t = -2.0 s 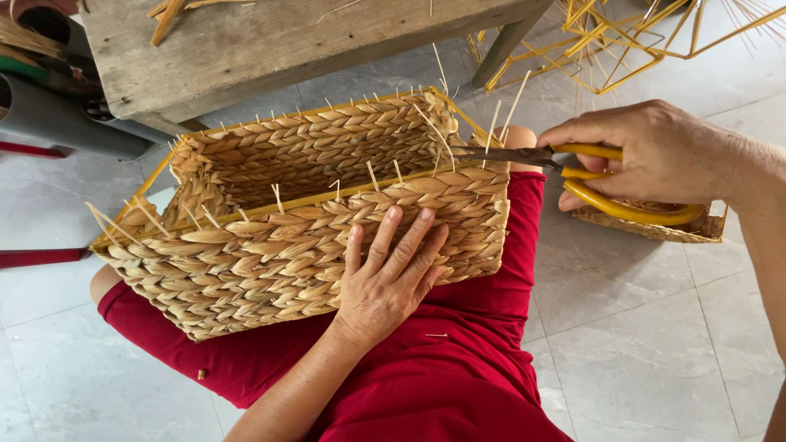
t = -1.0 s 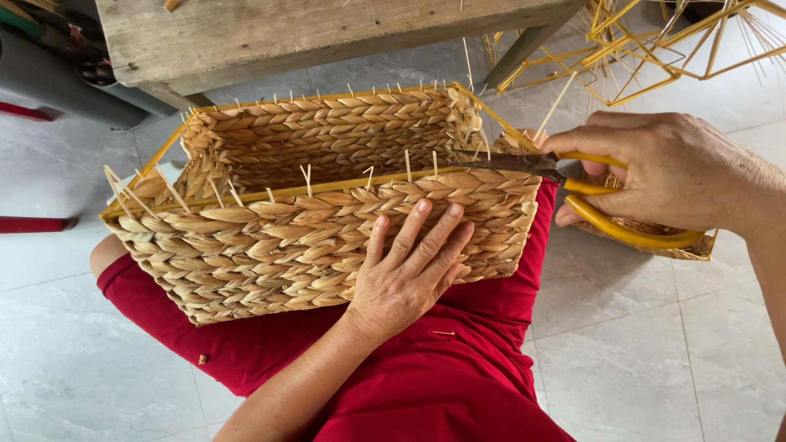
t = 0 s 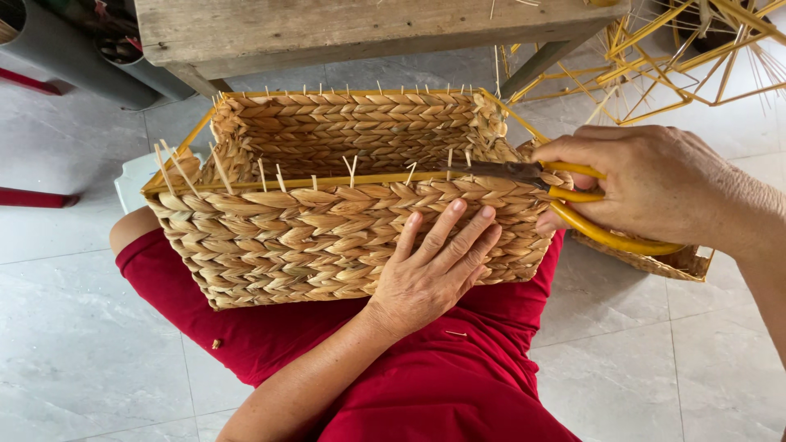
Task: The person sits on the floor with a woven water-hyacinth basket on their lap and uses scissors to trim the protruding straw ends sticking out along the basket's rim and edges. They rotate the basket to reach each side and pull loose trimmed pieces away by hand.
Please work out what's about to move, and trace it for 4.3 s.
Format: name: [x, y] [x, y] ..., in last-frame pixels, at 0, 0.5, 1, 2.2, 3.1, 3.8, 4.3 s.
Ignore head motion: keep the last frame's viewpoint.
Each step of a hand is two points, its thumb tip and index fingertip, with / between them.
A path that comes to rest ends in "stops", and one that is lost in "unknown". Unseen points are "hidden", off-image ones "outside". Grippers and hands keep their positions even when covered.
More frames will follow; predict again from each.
large woven water-hyacinth basket: [355, 200] [354, 195] [357, 199] [348, 200] [343, 200] stops
yellow-handled scissors: [560, 193] [562, 190] [546, 184] [513, 190] [469, 181] [482, 166] [429, 175]
left hand: [482, 264]/[495, 225] [481, 263]/[496, 221] [482, 263]/[496, 222] [445, 266]/[457, 246] [383, 247]/[389, 227] [379, 246]/[387, 227] [357, 241]/[358, 220]
right hand: [560, 199]/[547, 158] [557, 209]/[548, 161] [528, 214]/[540, 161] [513, 222]/[503, 151] [447, 243]/[461, 155] [460, 232]/[471, 133] [413, 232]/[423, 143]

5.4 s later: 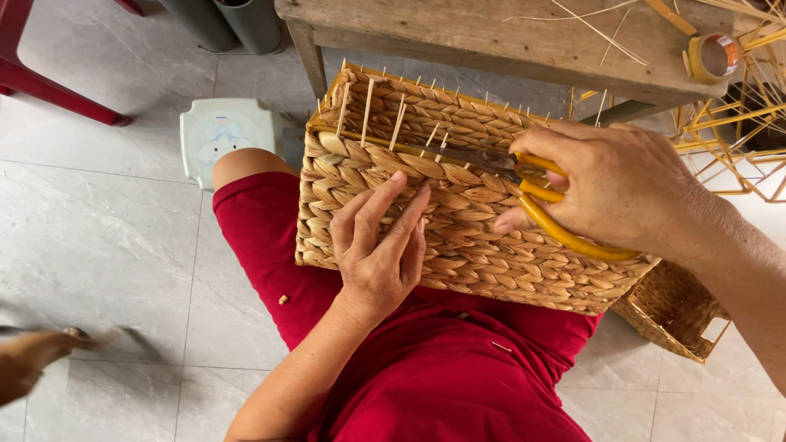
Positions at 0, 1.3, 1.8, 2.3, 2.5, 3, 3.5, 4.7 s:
large woven water-hyacinth basket: [467, 198] [457, 189] [458, 190] [456, 189] [456, 192] [466, 188] [482, 184] [483, 200]
yellow-handled scissors: [528, 182] [486, 159] [456, 141] [453, 140] [450, 142] [498, 199] [437, 227] [479, 257]
left hand: [413, 217]/[424, 190] [398, 204]/[402, 172] [397, 203]/[400, 173] [395, 201]/[398, 171] [394, 202]/[399, 172] [316, 152]/[306, 113] [366, 144]/[344, 133] [462, 186]/[460, 145]
right hand: [499, 237]/[531, 160] [463, 203]/[492, 140] [437, 198]/[462, 120] [431, 186]/[462, 129] [423, 188]/[454, 128] [473, 191]/[486, 155] [440, 234]/[427, 200] [487, 269]/[478, 242]

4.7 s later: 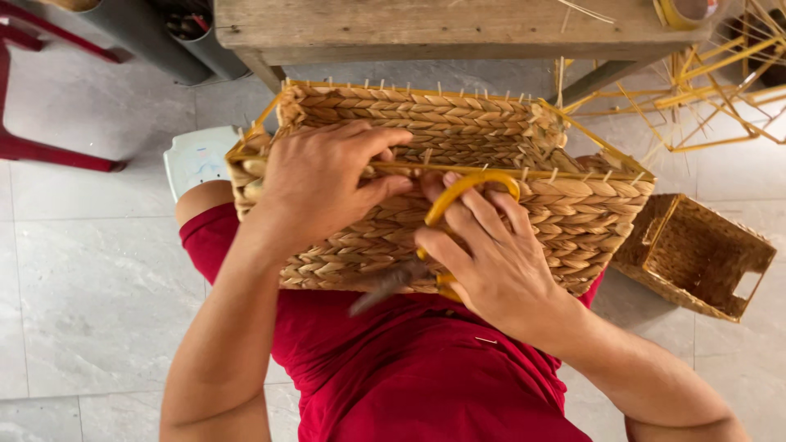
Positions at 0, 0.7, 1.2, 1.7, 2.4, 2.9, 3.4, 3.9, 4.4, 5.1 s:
large woven water-hyacinth basket: [430, 192] [428, 185] [427, 196] [435, 198] [441, 233] [539, 327] [491, 325] [499, 432] outside [480, 388]
yellow-handled scissors: [436, 249] [530, 242] [577, 266] [566, 247] [644, 280] [686, 349] [674, 376] [598, 433] [546, 435] outside
left hand: [404, 182]/[399, 141] [498, 173]/[469, 175] [500, 203]/[497, 176] [510, 197]/[501, 170] [625, 232]/[611, 222] [456, 343]/[431, 299] [359, 270]/[368, 284] [432, 397]/[427, 384] [442, 417]/[433, 414] [382, 397]/[395, 354]
right hand: [448, 260]/[430, 235] [524, 257]/[526, 219] [568, 263]/[570, 246] [565, 264]/[571, 228] [624, 270]/[637, 256] [668, 352]/[665, 298] [626, 370]/[680, 337] outside/[590, 393] outside/[515, 366] outside

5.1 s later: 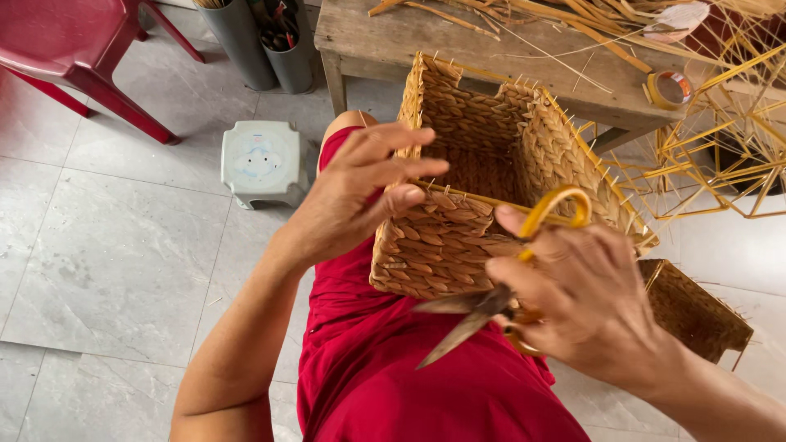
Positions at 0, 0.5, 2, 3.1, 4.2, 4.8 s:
large woven water-hyacinth basket: [491, 192] [497, 194] [504, 205] [503, 204] [505, 207] [519, 210]
yellow-handled scissors: [518, 289] [458, 259] [676, 296] [675, 303] [682, 301] [684, 300]
left hand: [418, 189]/[434, 159] [435, 206]/[413, 194] [629, 237]/[583, 219] [623, 237]/[607, 211] [645, 247]/[624, 234] [602, 194]/[605, 172]
right hand: [498, 310]/[504, 259] [465, 277]/[441, 250] [633, 322]/[654, 265] [640, 330]/[653, 273] [628, 338]/[651, 263] [640, 329]/[669, 272]

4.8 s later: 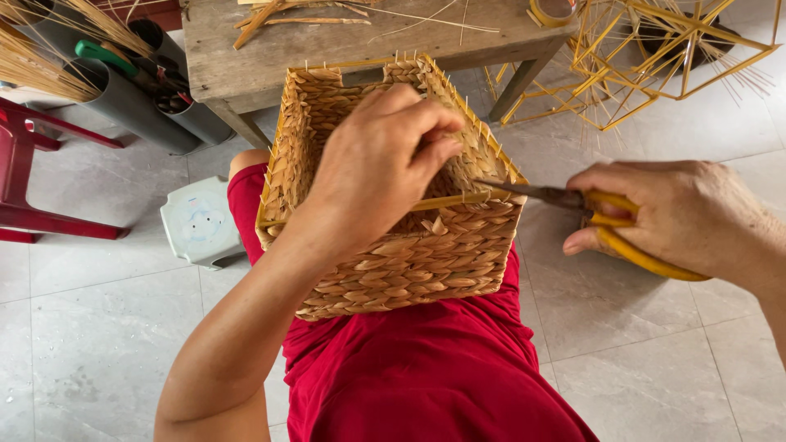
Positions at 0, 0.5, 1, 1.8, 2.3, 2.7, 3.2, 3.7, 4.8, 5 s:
large woven water-hyacinth basket: [388, 193] [385, 187] [384, 190] [390, 189] [391, 189] [388, 185] [388, 183] [389, 182] [397, 188] [402, 185]
yellow-handled scissors: [594, 211] [552, 210] [561, 217] [558, 218] [547, 221] [580, 209] [514, 255] [508, 245] [520, 266] [576, 263]
left hand: [456, 148]/[450, 126] [381, 218]/[377, 208] [377, 216]/[374, 200] [403, 208]/[400, 191] [411, 200]/[410, 187] [418, 204]/[417, 181] [471, 206]/[452, 206] [472, 209]/[450, 216] [510, 185]/[509, 183] [506, 177]/[505, 169]
right hand: [564, 254]/[576, 189] [530, 259]/[534, 181] [528, 253]/[539, 193] [527, 255]/[539, 196] [519, 269]/[531, 196] [540, 248]/[553, 185] [514, 258]/[504, 246] [498, 259]/[486, 239] [508, 276]/[511, 243] [532, 269]/[561, 227]

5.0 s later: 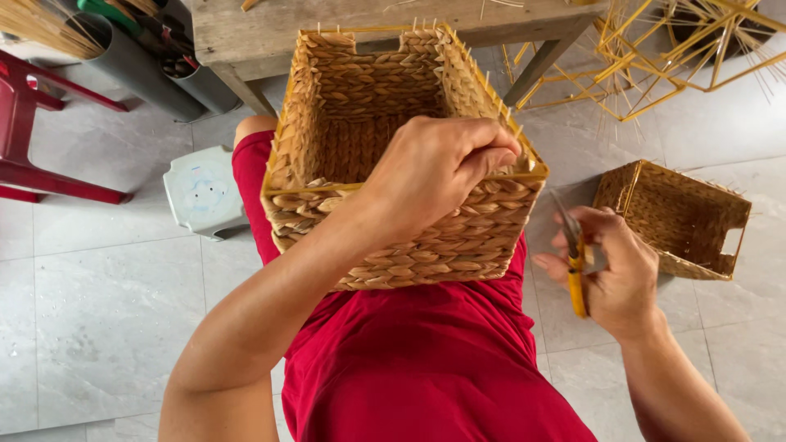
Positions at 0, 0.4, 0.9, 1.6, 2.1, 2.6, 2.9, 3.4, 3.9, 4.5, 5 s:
large woven water-hyacinth basket: [398, 162] [394, 167] [393, 165] [391, 168] [387, 163] [385, 151] stops
yellow-handled scissors: [575, 255] [540, 263] [537, 265] [533, 259] [542, 239] [463, 210] [445, 205] [417, 208] [467, 202] [419, 235] [386, 229]
left hand: [507, 159]/[507, 150] [421, 224]/[420, 211] [425, 217]/[421, 211] [429, 218]/[433, 207] [243, 241]/[237, 237] [330, 215]/[311, 212] [317, 217]/[304, 216] [314, 218]/[297, 220] [313, 243]/[298, 240] [286, 250]/[274, 246] [284, 240]/[275, 239]
right hand: [529, 258]/[562, 216] [524, 281]/[529, 234] [537, 285]/[527, 232] [546, 272]/[518, 226] [544, 278]/[527, 202] [472, 240]/[430, 193] [457, 225]/[408, 192] [431, 206]/[373, 196] [485, 234]/[440, 176] [428, 262]/[384, 215] [404, 238]/[341, 215]

